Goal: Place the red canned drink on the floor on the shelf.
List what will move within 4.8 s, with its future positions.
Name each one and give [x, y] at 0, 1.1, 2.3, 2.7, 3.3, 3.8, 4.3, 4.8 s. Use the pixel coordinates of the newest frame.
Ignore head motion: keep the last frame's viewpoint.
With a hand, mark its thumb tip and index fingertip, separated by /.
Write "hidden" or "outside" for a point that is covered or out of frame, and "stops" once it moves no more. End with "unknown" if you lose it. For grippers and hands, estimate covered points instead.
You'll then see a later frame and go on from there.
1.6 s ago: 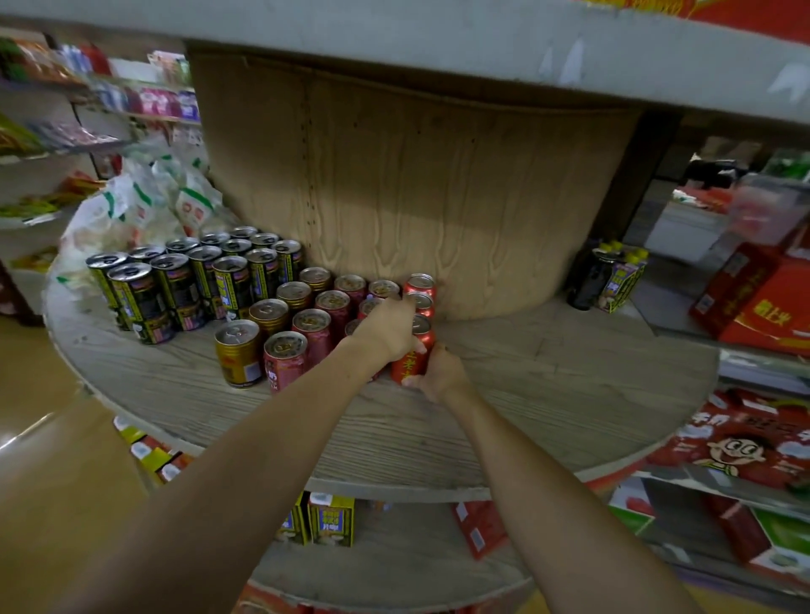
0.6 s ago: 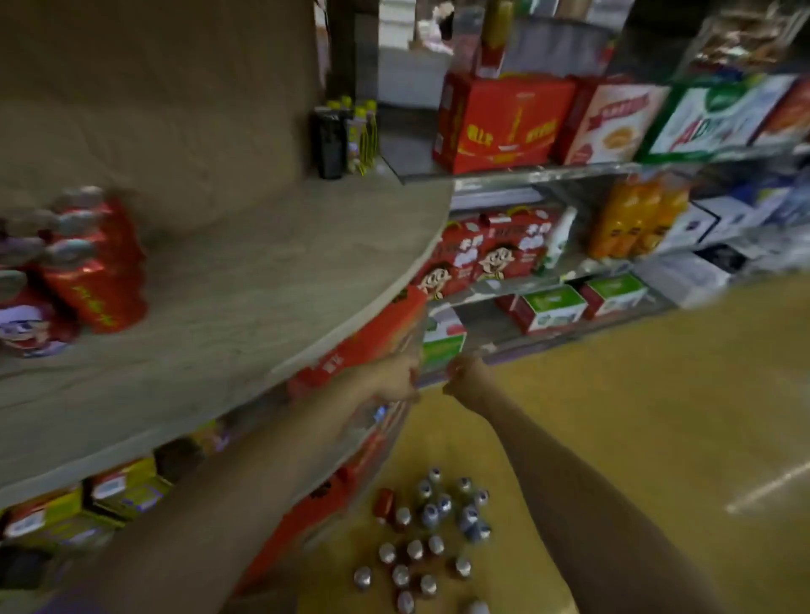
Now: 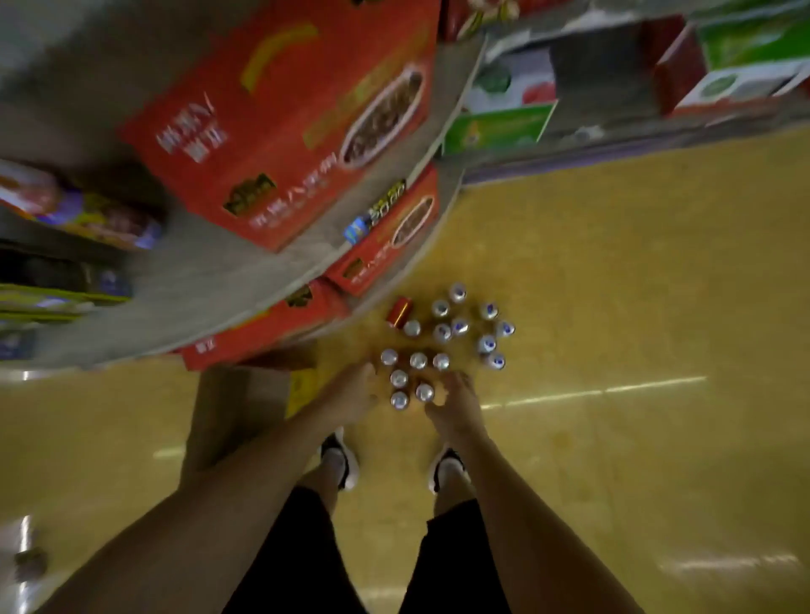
red drink can: [399, 400] [397, 399] [297, 323] [265, 97] hidden hidden outside outside
right hand: [424, 403]/[431, 376] [385, 403]/[407, 395] [309, 357]/[331, 314] [358, 199]/[352, 128] unknown

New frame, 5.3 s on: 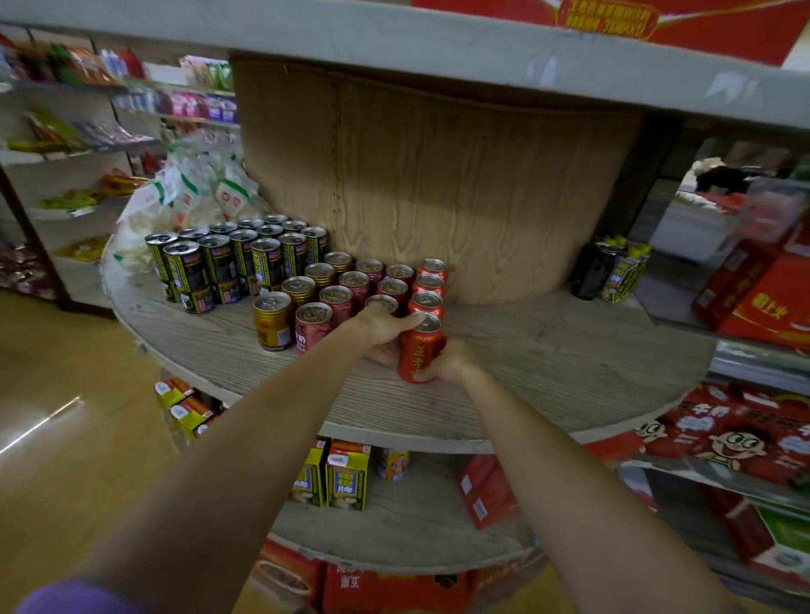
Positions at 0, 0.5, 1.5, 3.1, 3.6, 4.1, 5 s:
red drink can: outside outside outside outside outside [648, 574] [666, 399]
left hand: [428, 315]/[408, 333] [503, 389]/[495, 394] outside outside outside [640, 606]/[637, 554] [679, 428]/[671, 375]
right hand: [411, 377]/[425, 352] [525, 419]/[528, 412] outside outside outside outside/[675, 594] [664, 443]/[658, 388]

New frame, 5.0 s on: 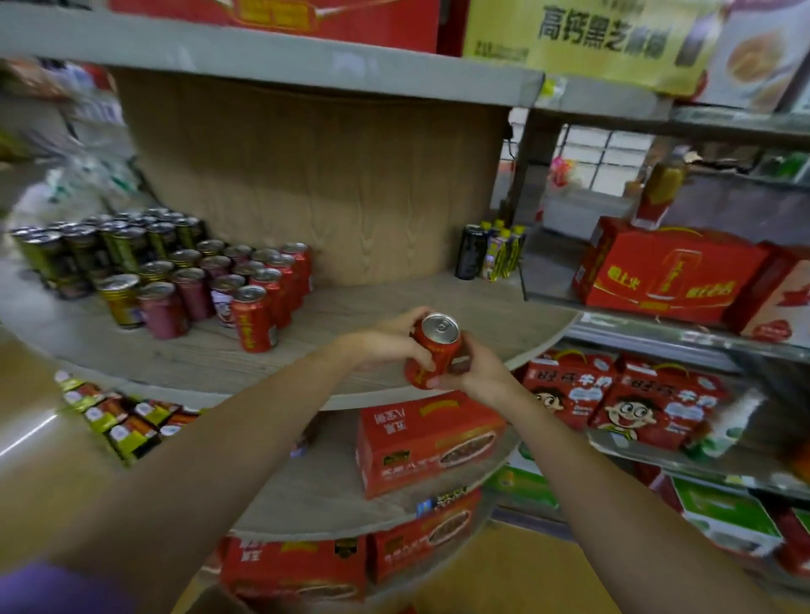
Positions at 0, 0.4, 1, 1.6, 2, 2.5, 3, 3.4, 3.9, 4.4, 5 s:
red drink can: [433, 349] [326, 345] [227, 350] [232, 346] stops
left hand: [433, 372]/[443, 329] [339, 352]/[333, 316] [226, 361]/[230, 324] [227, 358]/[238, 328] [228, 356]/[233, 332] [219, 361]/[217, 362] [322, 477]/[323, 476] [349, 600]/[354, 583] outside outside outside
right hand: [428, 388]/[441, 342] [335, 385]/[344, 343] [208, 382]/[244, 338] [213, 377]/[247, 340] [215, 372]/[251, 336] [268, 377]/[280, 353] [364, 488]/[373, 482] outside outside outside outside

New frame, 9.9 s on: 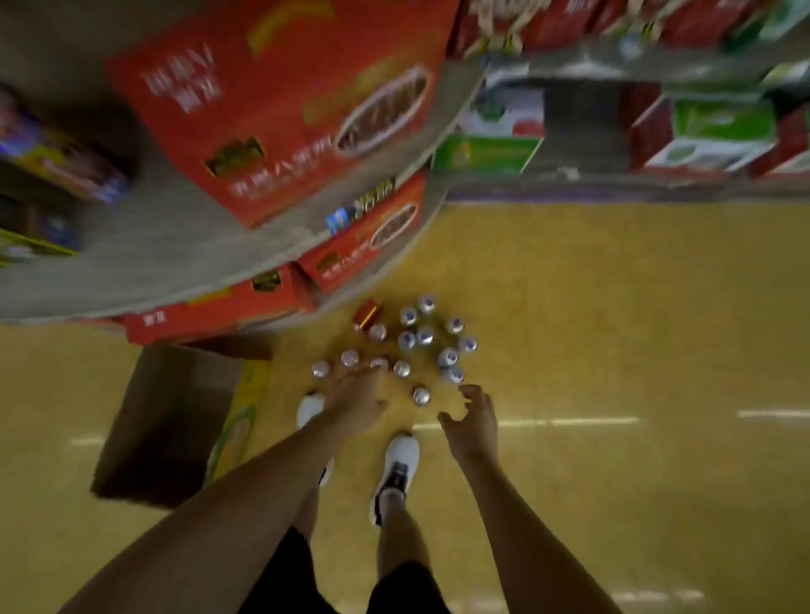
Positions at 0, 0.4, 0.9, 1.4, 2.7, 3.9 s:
red drink can: [420, 396] [420, 396] [420, 393] [411, 404] [457, 85] hidden
left hand: [389, 398]/[384, 367] [394, 412]/[391, 385] [396, 403]/[398, 384] [386, 412]/[390, 389] [445, 178]/outside unknown
right hand: [438, 419]/[455, 394] [420, 422]/[433, 403] [409, 406]/[426, 386] [399, 413]/[414, 397] [422, 284]/[500, 136] unknown

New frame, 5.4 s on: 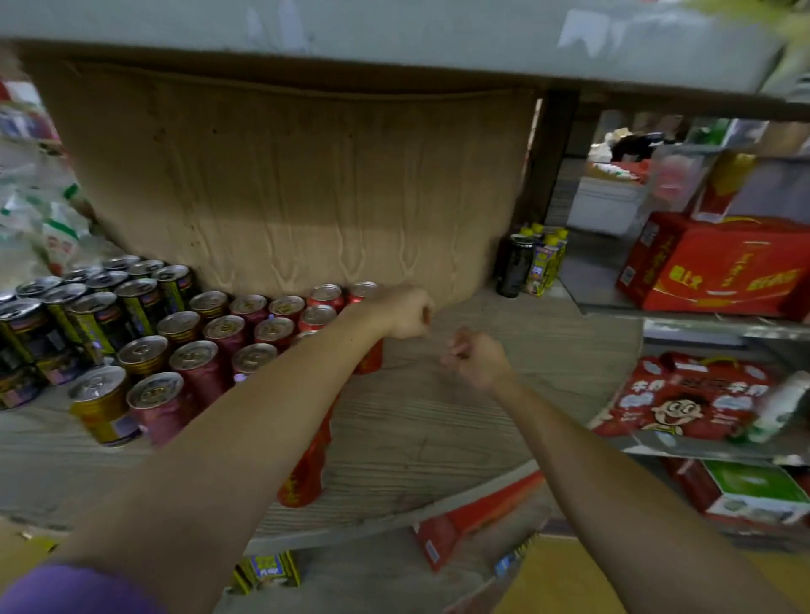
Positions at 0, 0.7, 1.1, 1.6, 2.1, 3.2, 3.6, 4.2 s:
red drink can: outside outside outside outside outside outside outside [692, 464]
left hand: [426, 333]/[427, 324] [676, 505]/[671, 503] unknown
right hand: [447, 360]/[448, 355] [715, 515]/[720, 509] outside outside outside outside outside [717, 520]/[680, 460]

